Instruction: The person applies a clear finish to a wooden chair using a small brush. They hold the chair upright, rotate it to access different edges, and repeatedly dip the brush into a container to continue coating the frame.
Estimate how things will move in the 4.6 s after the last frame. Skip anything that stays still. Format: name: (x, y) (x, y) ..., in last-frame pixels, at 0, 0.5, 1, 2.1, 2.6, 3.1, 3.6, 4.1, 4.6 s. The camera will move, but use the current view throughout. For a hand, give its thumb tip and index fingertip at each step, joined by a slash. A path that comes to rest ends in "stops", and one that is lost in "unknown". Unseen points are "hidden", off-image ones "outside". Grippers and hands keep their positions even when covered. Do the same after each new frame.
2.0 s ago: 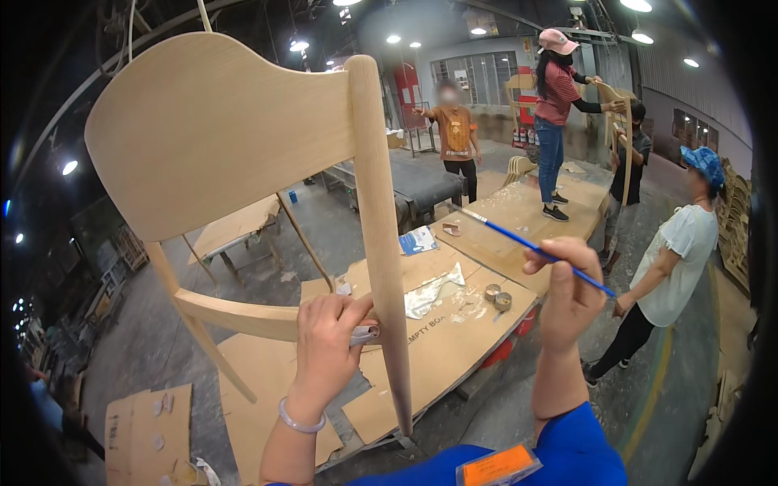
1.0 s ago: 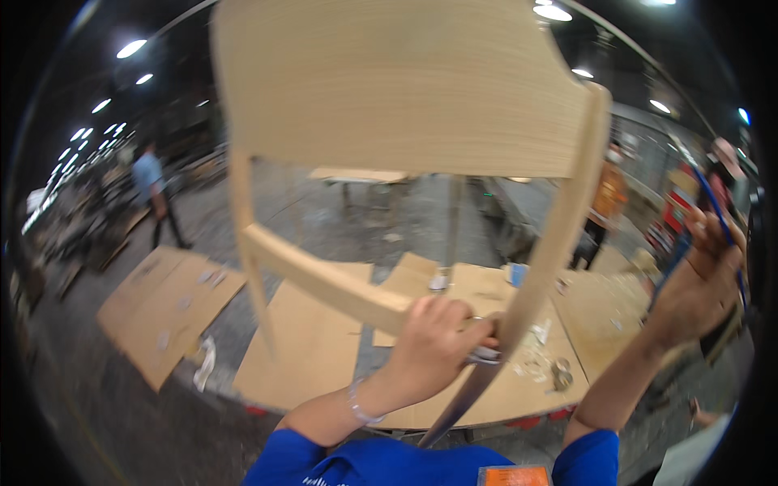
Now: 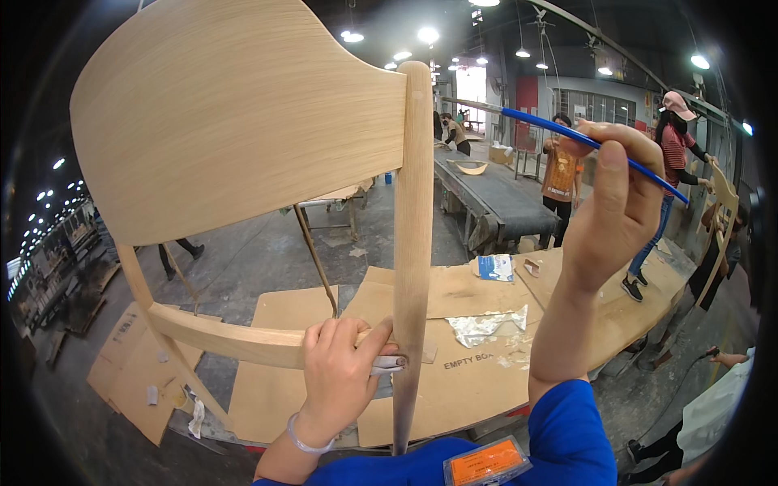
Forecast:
wooden chair back frame: (237, 128) (227, 130) (221, 134) (201, 144) (185, 151) (177, 156) (171, 159) (166, 160) (161, 161)
small blue paintbrush: (565, 131) (525, 119) (502, 111) (455, 104) (441, 104) (413, 108) (395, 108) (372, 109) (349, 107)
folded grey sandpaper: (388, 363) (380, 363) (373, 364) (350, 364) (336, 371) (324, 372) (316, 371) (308, 369) (302, 365)
left hand: (388, 345)/(387, 326) (382, 344)/(377, 327) (375, 343)/(368, 327) (351, 343)/(345, 326) (337, 351)/(332, 331) (326, 351)/(321, 332) (318, 351)/(314, 330) (310, 347)/(305, 330) (303, 344)/(297, 328)
right hand: (606, 143)/(602, 123) (556, 124)/(550, 109) (534, 114)/(526, 99) (489, 107)/(483, 94) (471, 106)/(466, 91) (446, 110)/(441, 94) (426, 106)/(423, 91) (401, 111)/(402, 96) (378, 108)/(375, 93)

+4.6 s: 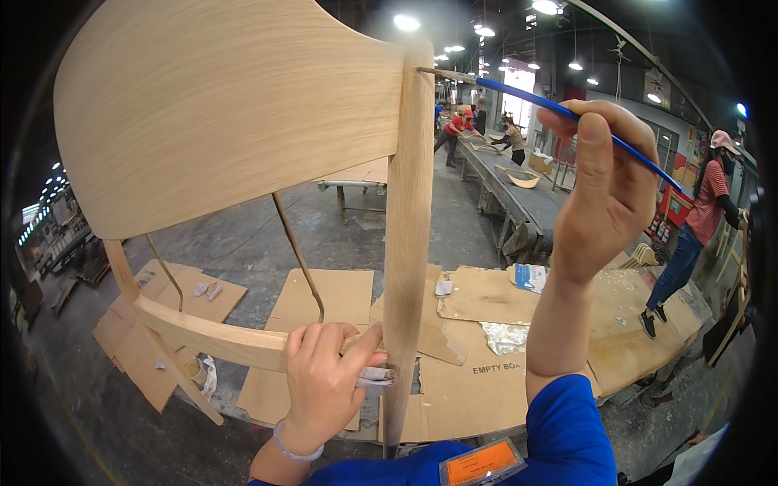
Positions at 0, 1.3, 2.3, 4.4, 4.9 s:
wooden chair back frame: (225, 107) (202, 120) (187, 129) (159, 133) (153, 134)
small blue paintbrush: (550, 104) (498, 92) (451, 92) (368, 75) (348, 70)
folded grey sandpaper: (376, 375) (349, 370) (330, 371) (293, 360) (283, 357)
left hand: (381, 351)/(374, 332) (353, 347)/(348, 328) (331, 348)/(329, 330) (297, 338)/(291, 320) (287, 336)/(283, 319)
right hand: (591, 123)/(580, 102) (545, 105)/(535, 83) (492, 101)/(485, 76) (400, 69)/(393, 53) (369, 66)/(368, 53)

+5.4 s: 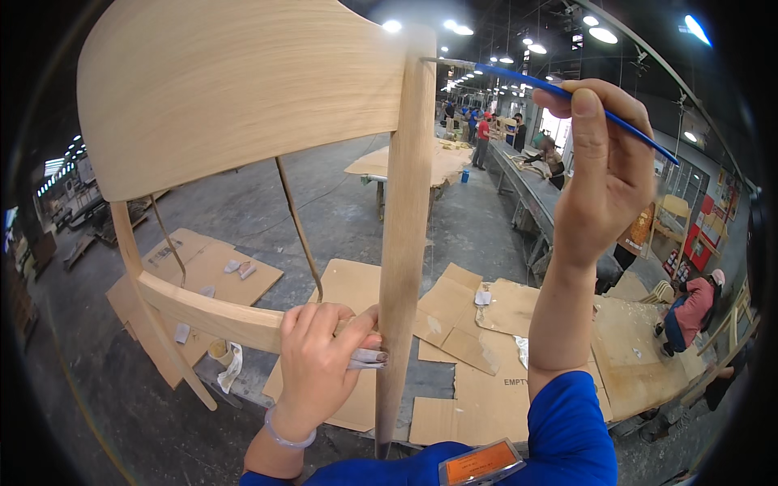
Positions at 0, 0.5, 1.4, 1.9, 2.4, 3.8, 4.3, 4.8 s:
wooden chair back frame: (237, 83) (228, 86) (216, 91) (210, 93) (196, 94) (165, 142) (170, 137) (179, 132)
small blue paintbrush: (552, 87) (525, 75) (476, 68) (468, 61) (409, 228) (287, 129) (317, 224) (321, 222)
folded grey sandpaper: (367, 358) (353, 349) (336, 334) (327, 325) (313, 267) (257, 288) (237, 271) (274, 230)
left hand: (375, 335)/(377, 312) (362, 326)/(362, 306) (343, 313)/(340, 296) (332, 305)/(329, 289) (311, 257)/(311, 241) (252, 283)/(254, 264) (254, 261)/(256, 248) (289, 287)/(273, 256)
right hand: (583, 96)/(571, 76) (553, 80)/(541, 65) (497, 69)/(487, 55) (500, 65)/(488, 49) (423, 237)/(417, 223) (259, 118)/(278, 108) (302, 196)/(298, 193) (286, 197)/(285, 195)

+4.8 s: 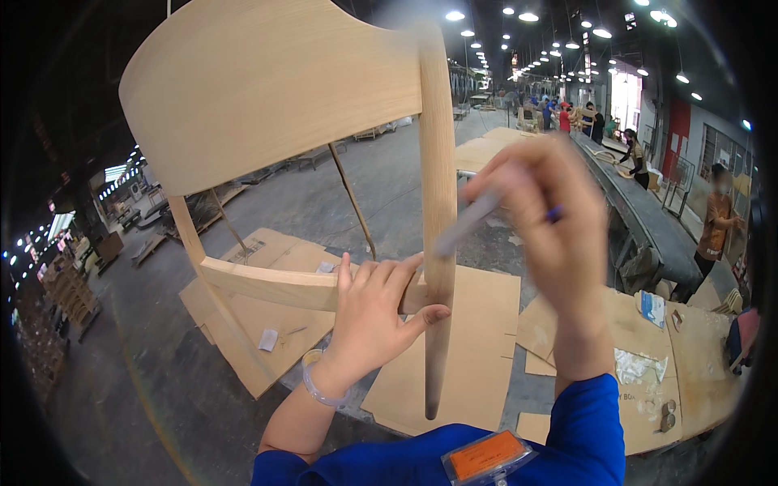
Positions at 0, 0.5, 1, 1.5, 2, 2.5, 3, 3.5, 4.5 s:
wooden chair back frame: (270, 85) (255, 94) (242, 120) (229, 142) (221, 149) (215, 152) (211, 157) (207, 155) (201, 162)
small blue paintbrush: (554, 214) (479, 90) (448, 103) (421, 126) (404, 107) (391, 132) (375, 152) (351, 138) (333, 160)
folded grey sandpaper: (467, 224) (442, 58) (396, 74) (367, 100) (354, 90) (345, 111) (334, 127) (339, 111) (310, 137)
left hand: (446, 306)/(415, 262) (446, 267)/(402, 215) (422, 261)/(381, 221) (397, 264)/(358, 232) (386, 267)/(348, 238) (378, 264)/(341, 238) (366, 268)/(331, 242) (354, 264)/(321, 241) (339, 258)/(310, 239)
right hand: (494, 170)/(484, 168) (430, 62)/(436, 44) (414, 74)/(399, 72) (395, 94)/(369, 95) (387, 89)/(354, 84) (371, 106)/(339, 108) (354, 120)/(330, 122) (343, 122)/(323, 122) (327, 137)/(301, 140)

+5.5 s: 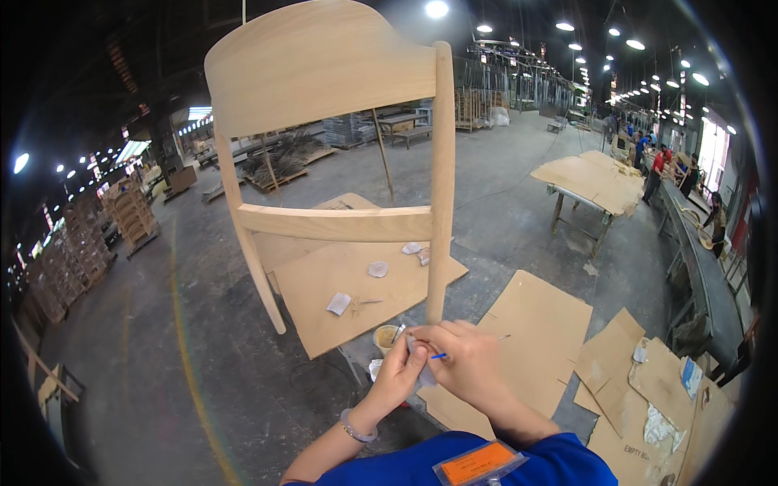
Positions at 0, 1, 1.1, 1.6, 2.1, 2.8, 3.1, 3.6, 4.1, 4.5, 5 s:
wooden chair back frame: (322, 67) (302, 75) (285, 77) (214, 110) (163, 132) (236, 253) (268, 242) (271, 240) (264, 243) (254, 239) (171, 150)
small blue paintbrush: (438, 356) (458, 248) (474, 250) (306, 137) (149, 134) (323, 309) (391, 323) (397, 343) (403, 366) (400, 360) (258, 230)
folded grey sandpaper: (417, 358) (234, 285) (223, 286) (209, 293) (187, 307) (184, 308) (182, 309) (190, 306) (184, 310) (182, 315) (193, 320)
left hand: (423, 346)/(430, 329) (239, 268)/(239, 260) (227, 268)/(223, 258) (216, 278)/(203, 261) (196, 295)/(185, 274) (195, 294)/(182, 276) (189, 290)/(176, 278) (191, 288)/(179, 277) (185, 290)/(175, 281) (189, 298)/(177, 289) (202, 304)/(182, 289)
right hand: (420, 348)/(417, 335) (437, 251)/(435, 232) (454, 215)/(441, 215) (330, 61)/(295, 108) (154, 135)/(154, 130) (328, 315)/(325, 307) (391, 325)/(393, 325) (395, 344)/(399, 343) (409, 359)/(409, 362) (400, 359)/(403, 364) (279, 222)/(271, 215)

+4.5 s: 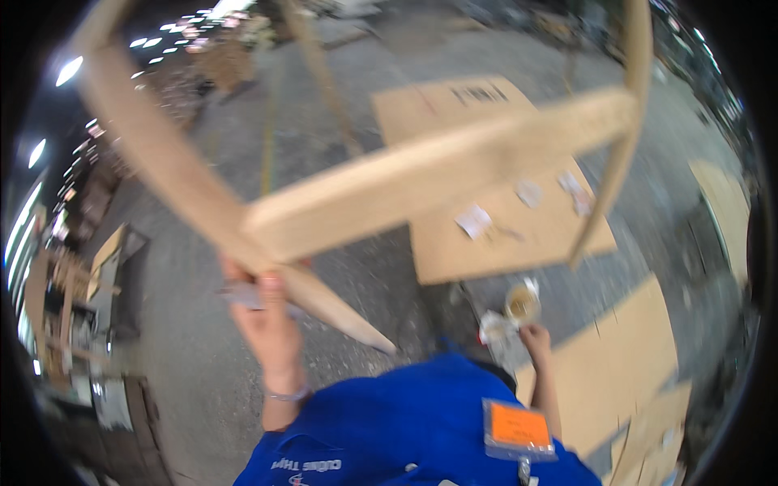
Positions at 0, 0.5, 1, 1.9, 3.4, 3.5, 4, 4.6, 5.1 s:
wooden chair back frame: (438, 164) outside hidden hidden outside outside outside outside outside
small blue paintbrush: (520, 328) (562, 270) hidden hidden hidden hidden hidden hidden hidden
folded grey sandpaper: (249, 296) (271, 301) (275, 319) (268, 328) (269, 314) (268, 311) (262, 301) (250, 297) (245, 294)
left hand: (263, 268)/(242, 230) (291, 283)/(252, 230) (289, 303)/(236, 257) (282, 308)/(225, 268) (282, 292)/(230, 258) (279, 287)/(226, 255) (272, 278)/(216, 250) (261, 274)/(208, 248) (254, 272)/(213, 243)
right hand: (522, 328)/(520, 333) (654, 322)/(640, 266) unknown

